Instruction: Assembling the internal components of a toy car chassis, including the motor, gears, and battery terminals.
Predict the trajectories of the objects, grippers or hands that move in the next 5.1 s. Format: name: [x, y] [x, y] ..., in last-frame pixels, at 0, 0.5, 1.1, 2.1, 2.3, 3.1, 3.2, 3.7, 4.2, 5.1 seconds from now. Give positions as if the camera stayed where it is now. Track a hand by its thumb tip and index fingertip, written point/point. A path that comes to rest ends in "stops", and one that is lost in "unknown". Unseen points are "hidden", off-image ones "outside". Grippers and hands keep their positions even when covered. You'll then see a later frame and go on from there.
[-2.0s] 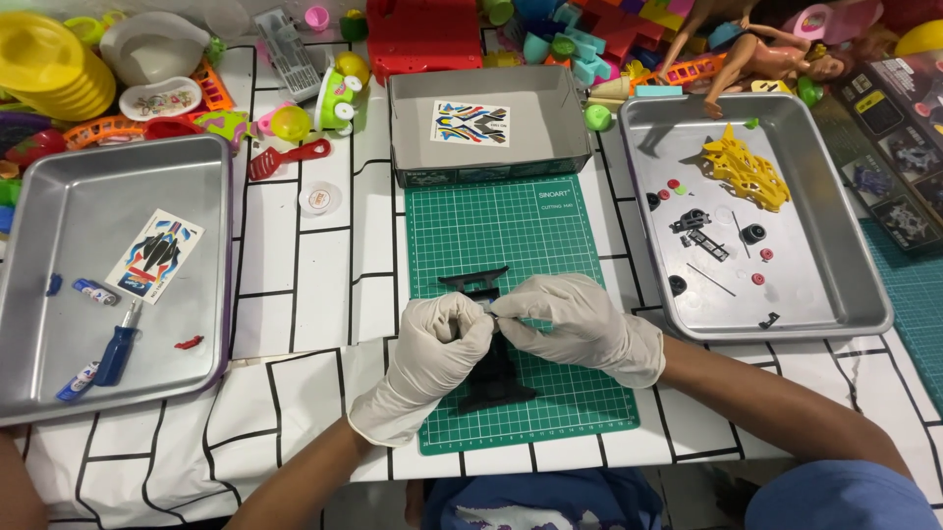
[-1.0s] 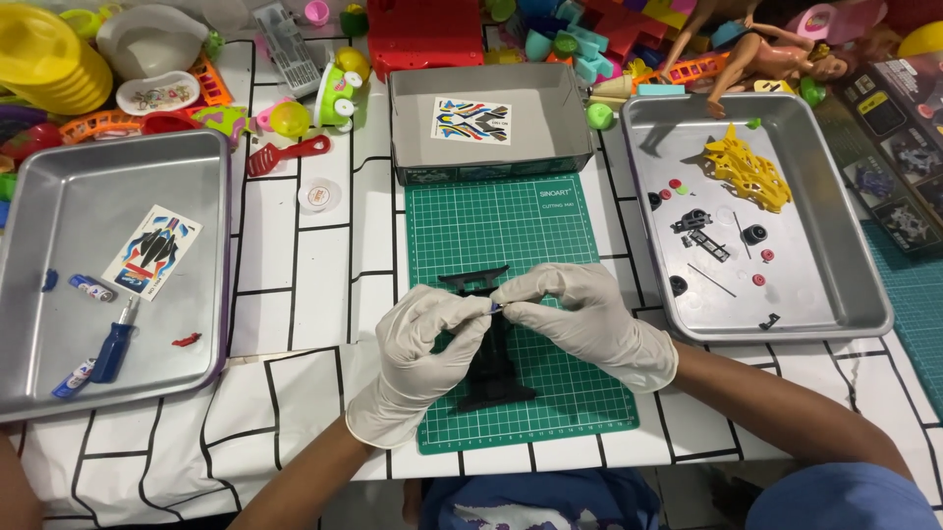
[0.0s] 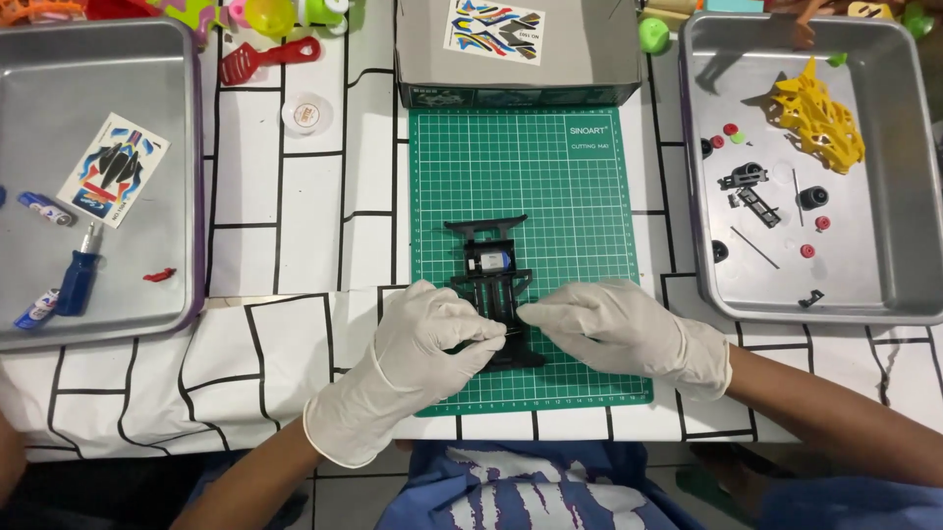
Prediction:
left hand: [500, 332]/[501, 342] [489, 335]/[500, 342] [493, 332]/[482, 350] [496, 338]/[480, 348] [499, 339]/[482, 348] [502, 332]/[495, 339] [501, 329]/[497, 341] [512, 328]/[496, 339] [531, 314]/[505, 346] [544, 321]/[515, 344]
right hand: [554, 315]/[527, 311] [545, 331]/[511, 331] [544, 331]/[514, 329] [565, 328]/[526, 322] [566, 337]/[525, 327] [557, 342]/[522, 338] [563, 334]/[525, 336] [553, 333]/[529, 328] [538, 330]/[526, 321] [544, 328]/[541, 319]

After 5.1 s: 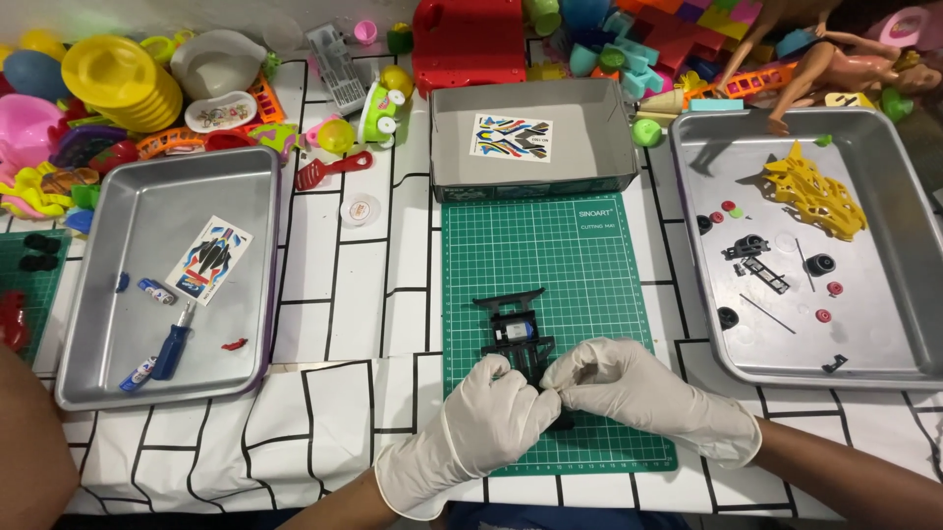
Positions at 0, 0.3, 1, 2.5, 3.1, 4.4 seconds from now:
left hand: [555, 387]/[531, 409] [547, 386]/[531, 416] [548, 385]/[534, 413] [531, 404]/[521, 403] [522, 406]/[521, 406] [528, 421]/[516, 404]
right hand: [560, 395]/[557, 387] [561, 404]/[552, 394] [558, 401]/[551, 401] [558, 382]/[547, 372] [562, 391]/[549, 387] [569, 388]/[548, 365]

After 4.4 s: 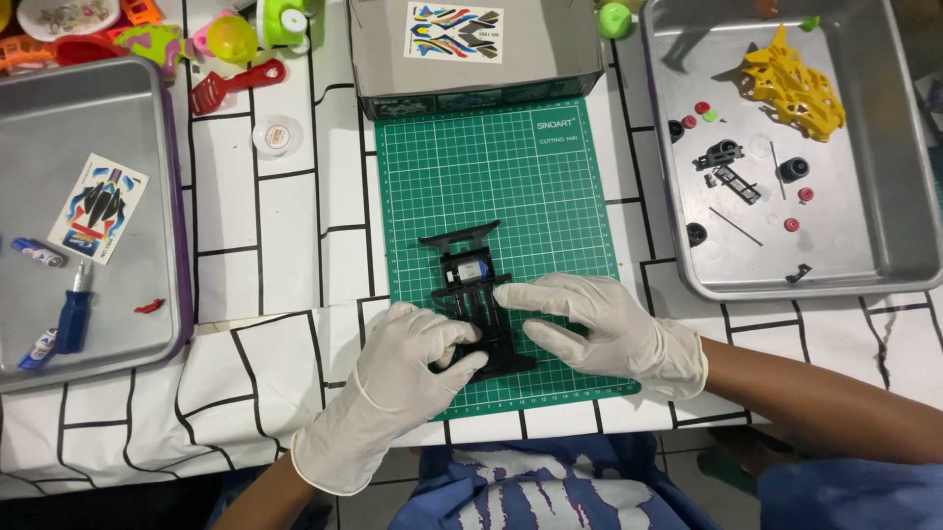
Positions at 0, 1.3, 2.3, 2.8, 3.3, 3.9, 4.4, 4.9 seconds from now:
yellow car body shell: [793, 88] [793, 88] [818, 83] [810, 108] [807, 106] [826, 79] [869, 69] [821, 131]
black toy wheel: [793, 169] [771, 123] [736, 129] stops
left hand: [489, 358]/[475, 342] [432, 316]/[434, 285] [412, 300]/[416, 273] [416, 303]/[419, 277] [414, 306]/[419, 280] [428, 298]/[416, 241] [427, 291]/[420, 231] [426, 290]/[419, 237]
right hand: [530, 321]/[506, 299] [784, 143]/[761, 115] [837, 105]/[813, 34] [829, 78]/[805, 50] [800, 156]/[831, 89] [874, 102]/[880, 33] [910, 81]/[926, 24] [850, 79]/[797, 63]

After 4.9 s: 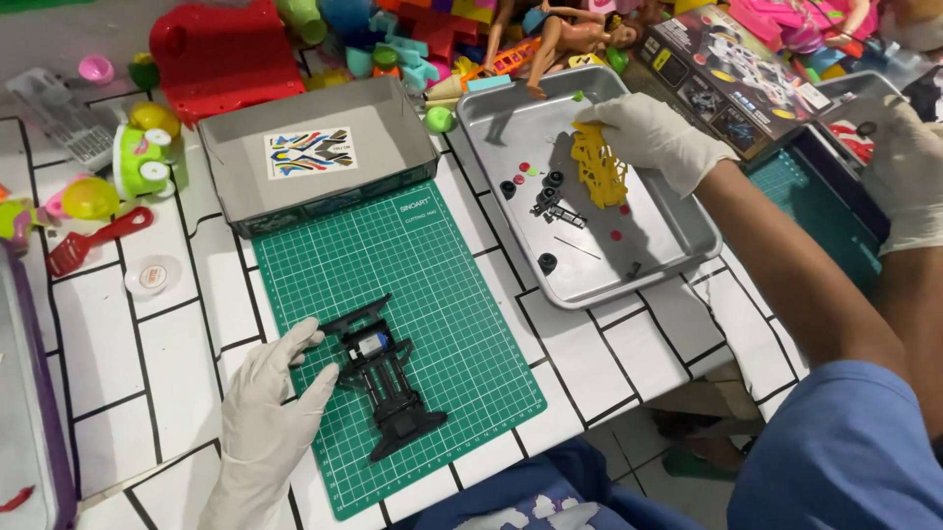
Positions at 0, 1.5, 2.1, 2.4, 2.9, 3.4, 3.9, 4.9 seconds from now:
yellow car body shell: [598, 162] [588, 147] [588, 147] [588, 147] [600, 146] [644, 104] [595, 142] [606, 136]
narrow black plastic cover: [545, 202] [545, 202] [553, 179] [602, 138] [560, 183] stops
left hand: [332, 371]/[314, 324] [328, 379]/[314, 329] [324, 380]/[310, 329] [323, 382]/[308, 330] [324, 379]/[309, 328] [322, 381]/[306, 327] [322, 382]/[307, 328] [295, 398]/[283, 340]
right hand: [610, 124]/[576, 120] [594, 194]/[584, 197] [560, 178]/[548, 171] [603, 151]/[599, 146] [585, 168]/[604, 110] [630, 127]/[637, 78] [590, 156]/[583, 125] [631, 250]/[619, 244]

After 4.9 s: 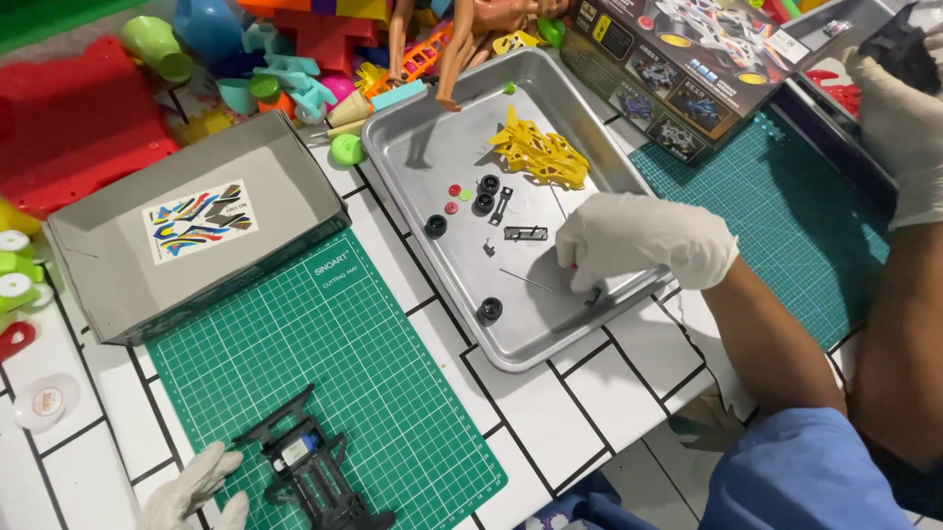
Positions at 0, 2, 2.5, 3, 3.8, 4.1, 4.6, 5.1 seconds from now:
yellow car body shell: [539, 152] [557, 59] [517, 118] [492, 120] [492, 120] [492, 120] [528, 148] [548, 93]
black toy wheel: [488, 185] [488, 185] [488, 185] [491, 183] [525, 184] [497, 231] [479, 227] [479, 227]
right hand: [584, 287]/[573, 275] [572, 109]/[568, 93] [522, 196]/[519, 163] [514, 183]/[484, 172] [544, 187]/[540, 196] [528, 246]/[515, 223] [547, 215]/[566, 149] [583, 127]/[592, 105]

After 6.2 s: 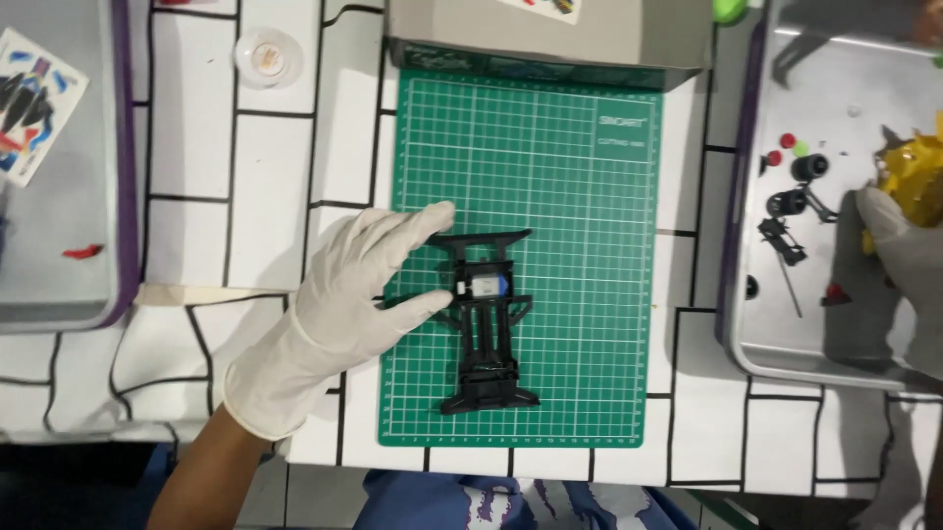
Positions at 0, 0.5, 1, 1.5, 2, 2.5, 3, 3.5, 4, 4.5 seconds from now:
yellow car body shell: hidden outside [914, 204] [898, 217] stops
blue and white battery: hidden hidden outside outside outside outside outside outside [550, 342] [562, 347]
blue and white battery: hidden hidden outside outside outside hidden hidden hidden [487, 346] [446, 391]
left hand: [445, 295]/[446, 210] [423, 286]/[430, 205] [396, 323]/[407, 227] [253, 319]/[218, 208] outside outside outside outside [520, 352]/[540, 333] [508, 405]/[480, 359]

